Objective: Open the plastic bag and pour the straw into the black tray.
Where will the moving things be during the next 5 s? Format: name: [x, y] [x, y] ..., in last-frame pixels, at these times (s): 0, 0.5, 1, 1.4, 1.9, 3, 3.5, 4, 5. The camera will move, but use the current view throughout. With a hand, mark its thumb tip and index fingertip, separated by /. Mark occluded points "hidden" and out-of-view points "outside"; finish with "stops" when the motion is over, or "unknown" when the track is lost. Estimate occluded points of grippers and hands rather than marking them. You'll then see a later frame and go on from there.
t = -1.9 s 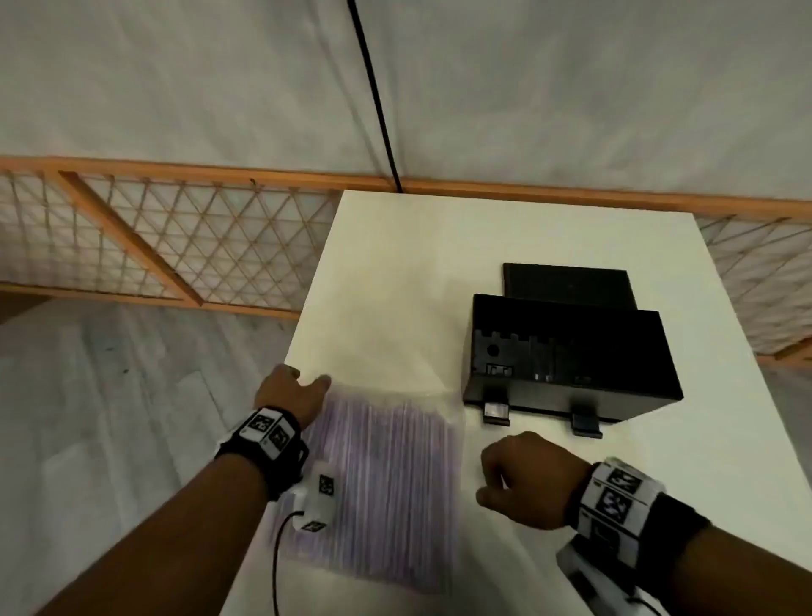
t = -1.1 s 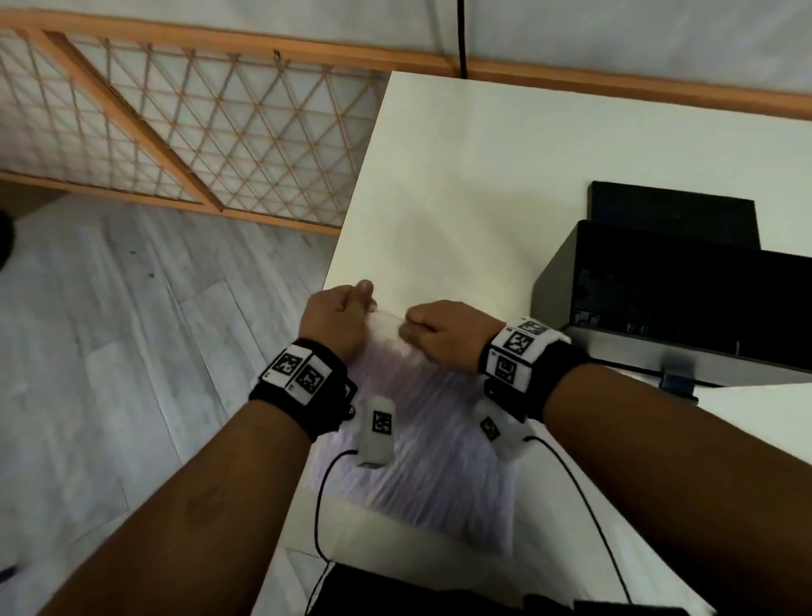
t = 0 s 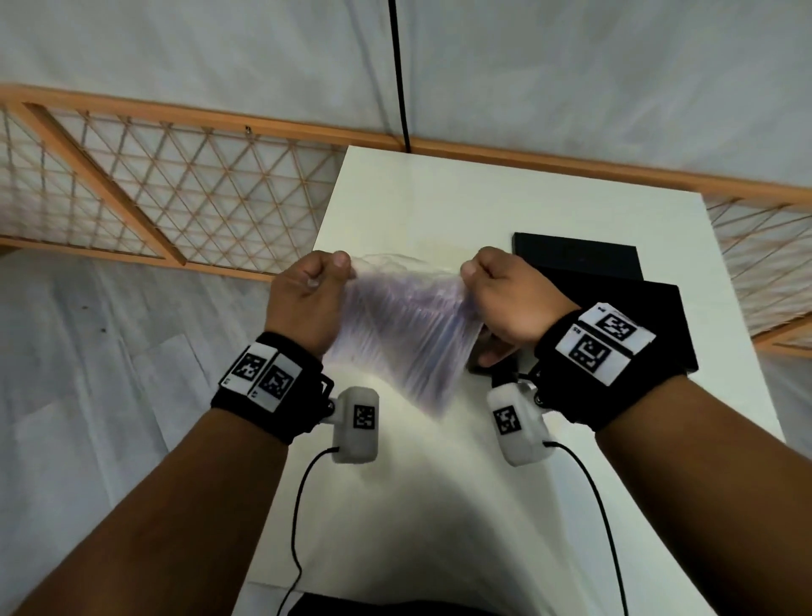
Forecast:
clear plastic bag: [403, 324] [380, 289] [433, 252] [567, 192] [621, 206] [613, 249] [659, 238] [651, 248] [640, 234]
bunch of pink and blue straws: [403, 333] [387, 285] [421, 251] [542, 186] [592, 205] [578, 266] [598, 269] [591, 285] [568, 282]
left hand: [339, 258]/[353, 281] [316, 267]/[362, 298] [440, 234]/[460, 245] [588, 190]/[552, 183] [608, 278]/[561, 224] [601, 298]/[588, 241] [610, 225]/[580, 185] [542, 173]/[565, 187] [549, 287]/[505, 223]
right hand: [464, 259]/[466, 288] [436, 250]/[440, 278] [479, 198]/[506, 204] [580, 146]/[556, 199] [598, 265]/[615, 188] [576, 316]/[593, 230] [637, 258]/[650, 194] [672, 215]/[666, 207] [678, 193]/[691, 193]

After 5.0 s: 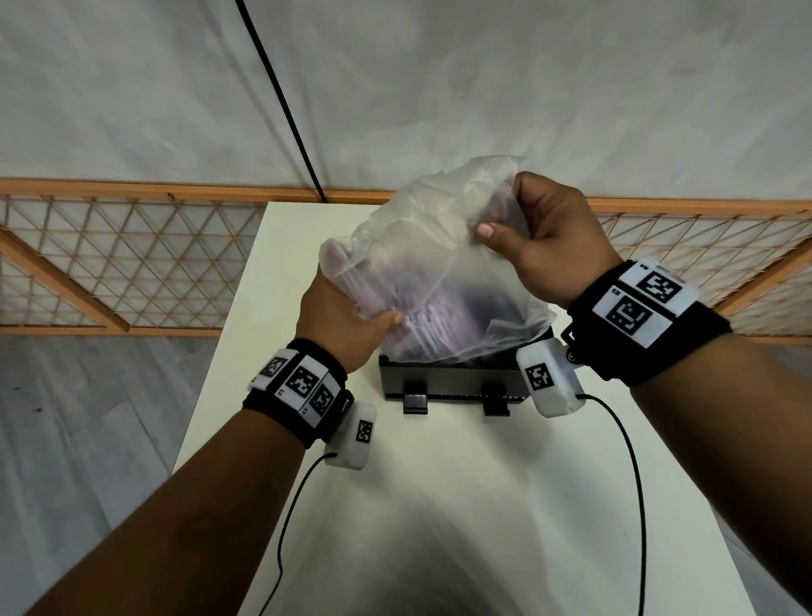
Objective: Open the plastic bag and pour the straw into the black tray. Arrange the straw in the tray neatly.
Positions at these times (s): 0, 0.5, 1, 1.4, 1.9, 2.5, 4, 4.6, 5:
clear plastic bag: [438, 264] [448, 248] [432, 250] [425, 244] [429, 249] [413, 247] [235, 258] [330, 367] [311, 339]
left hand: [409, 314]/[368, 263] [333, 204]/[355, 207] [315, 202]/[341, 208] [359, 224]/[372, 230] [343, 256]/[359, 236] [319, 183]/[365, 196] [217, 284]/[217, 287] [338, 397]/[325, 377] [367, 381]/[347, 367]
right hand: [476, 228]/[489, 226] [479, 213]/[503, 211] [471, 207]/[485, 209] [460, 218]/[497, 217] [462, 224]/[498, 221] [431, 242]/[440, 213] [497, 331]/[502, 305] [468, 411]/[481, 399] [436, 383]/[444, 373]

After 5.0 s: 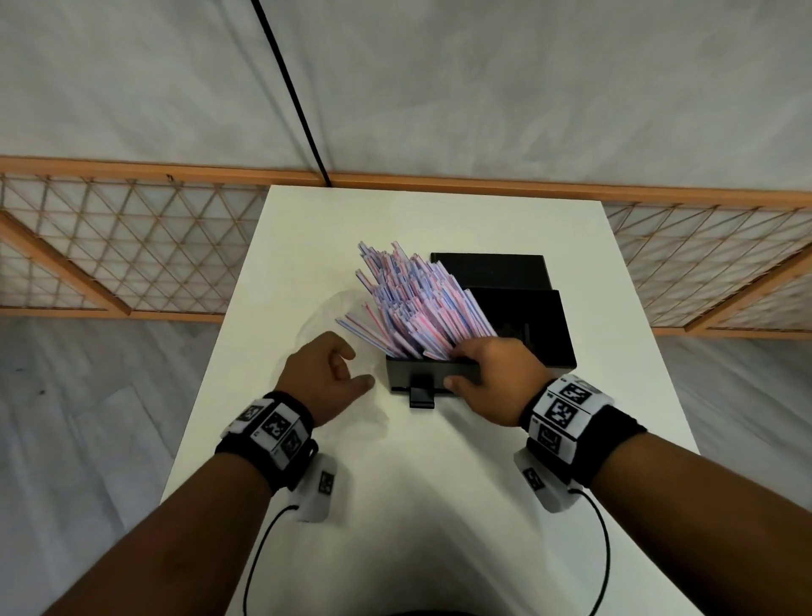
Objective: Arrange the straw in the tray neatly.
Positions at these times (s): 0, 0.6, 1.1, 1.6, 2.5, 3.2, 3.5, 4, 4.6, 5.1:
bunch of pink and blue straws: [419, 307] [427, 298] [425, 292] [423, 301] [429, 294] [423, 301] [416, 300] [421, 303] stops
left hand: [374, 375]/[353, 361] [410, 305]/[412, 346] [416, 307]/[422, 341] [417, 302]/[407, 331] [428, 295]/[424, 350] [426, 308]/[399, 321] [428, 311]/[403, 318] [427, 319]/[401, 329] [418, 317]/[401, 327] [409, 317]/[397, 335]
right hand: [446, 380]/[453, 369] [434, 357]/[443, 367] [427, 346]/[436, 358] [451, 358]/[478, 362] [451, 361]/[460, 351] [462, 350]/[480, 320] [456, 345]/[449, 314] [465, 333]/[490, 285] [476, 332]/[479, 333] [486, 335]/[484, 316]

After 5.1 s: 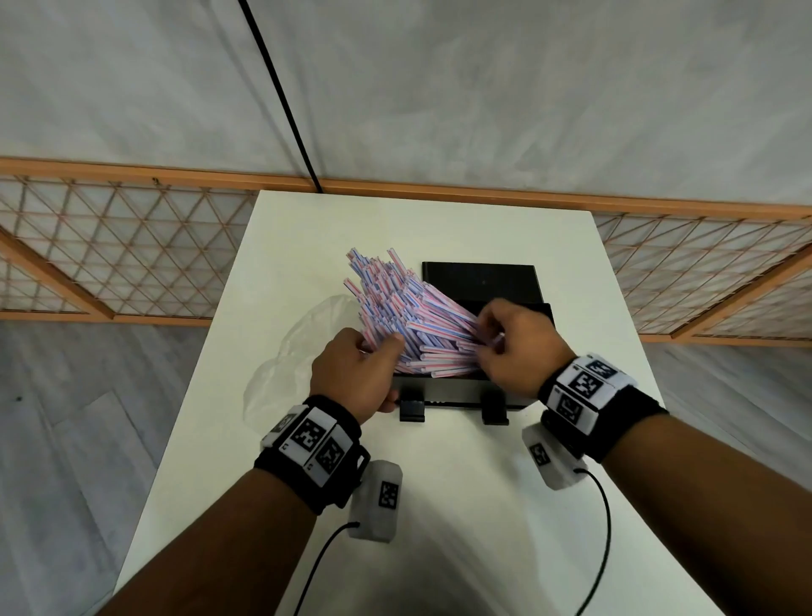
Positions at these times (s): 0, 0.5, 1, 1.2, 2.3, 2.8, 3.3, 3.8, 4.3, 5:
left hand: [399, 332]/[387, 350] [433, 312]/[421, 352] [408, 322]/[391, 337] [403, 325]/[381, 347] [413, 328]/[414, 363] [394, 323]/[384, 359] [409, 312]/[406, 347] [396, 319]/[368, 344] [385, 311]/[378, 325] [397, 317]/[384, 323]
right hand: [477, 350]/[475, 330] [434, 356]/[450, 329] [461, 345]/[469, 320] [460, 386]/[488, 381] [433, 381]/[443, 372] [424, 391]/[446, 390] [408, 395]/[409, 371] [434, 397]/[465, 359] [447, 399]/[463, 388] [416, 402]/[444, 396]

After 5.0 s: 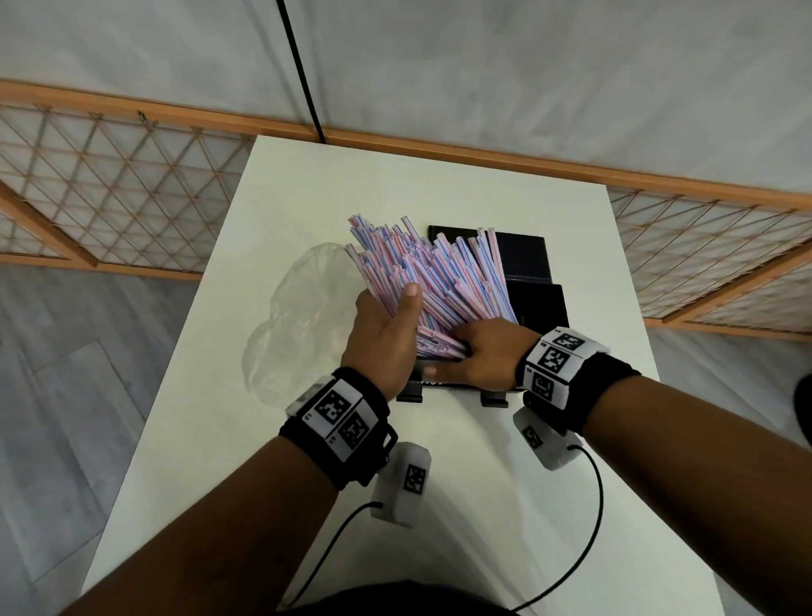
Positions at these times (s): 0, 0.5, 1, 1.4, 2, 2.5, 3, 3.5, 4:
left hand: [409, 278]/[392, 285] [418, 272]/[409, 264] [407, 302]/[383, 307] [400, 294]/[381, 297] [412, 296]/[397, 310] [423, 295]/[387, 292] [419, 302]/[381, 300] [416, 293]/[388, 305] [419, 314]/[386, 306]
right hand: [421, 369]/[450, 365] [411, 364]/[432, 356] [454, 382]/[475, 366] [442, 374]/[450, 355] [420, 376]/[450, 374] [413, 373]/[407, 337] [403, 369]/[445, 366] [399, 369]/[407, 337] [411, 376]/[430, 341]

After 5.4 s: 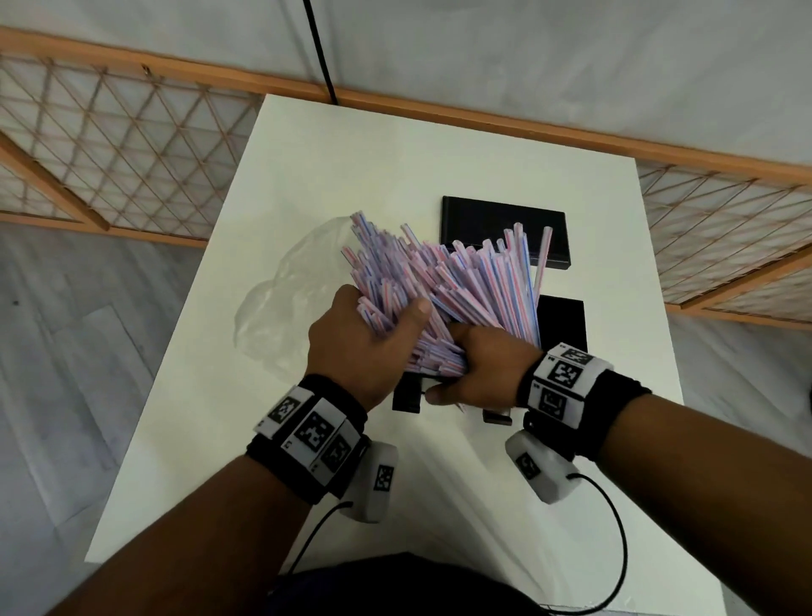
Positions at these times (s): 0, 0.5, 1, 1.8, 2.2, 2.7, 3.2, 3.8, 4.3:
left hand: [420, 301]/[386, 305] [438, 310]/[391, 291] [422, 284]/[396, 271] [412, 281]/[394, 273] [413, 275]/[410, 295] [402, 267]/[379, 283] [420, 286]/[398, 279] [456, 320]/[390, 286] [414, 295]/[394, 314]
right hand: [424, 394]/[434, 356] [422, 393]/[435, 347] [473, 403]/[489, 380] [407, 390]/[411, 358] [403, 381]/[418, 363] [432, 378]/[457, 339] [443, 392]/[484, 390] [423, 387]/[440, 347] [426, 382]/[450, 377]

